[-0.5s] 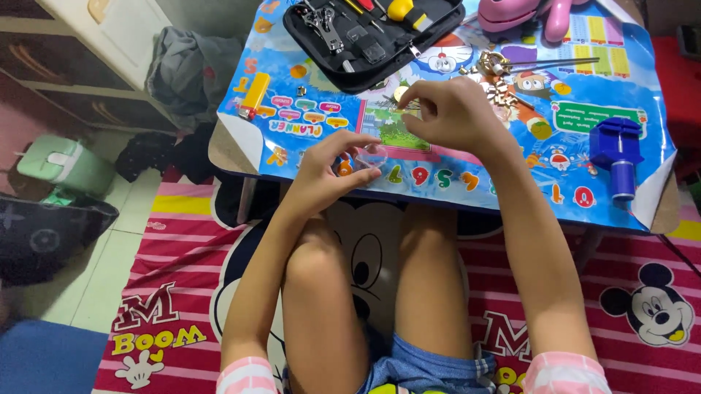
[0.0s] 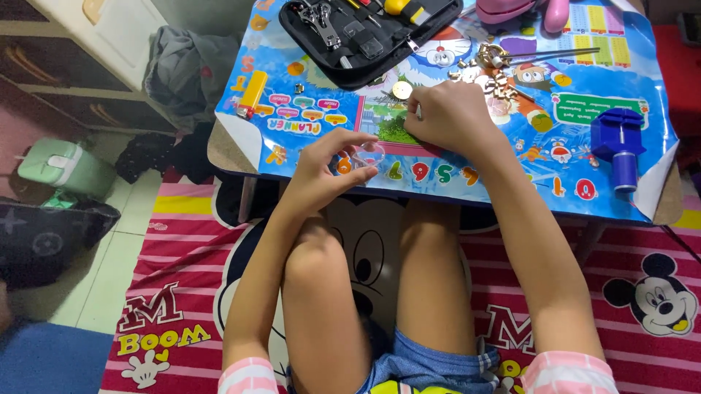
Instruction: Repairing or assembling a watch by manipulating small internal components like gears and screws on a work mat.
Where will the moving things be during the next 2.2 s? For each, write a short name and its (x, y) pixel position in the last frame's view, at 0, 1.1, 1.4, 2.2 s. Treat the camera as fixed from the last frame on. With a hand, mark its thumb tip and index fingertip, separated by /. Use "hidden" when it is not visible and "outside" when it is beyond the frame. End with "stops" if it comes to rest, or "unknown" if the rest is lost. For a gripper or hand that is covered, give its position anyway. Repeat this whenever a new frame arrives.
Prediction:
right hand: (410, 113)/(417, 113) (382, 150)/(374, 147) stops

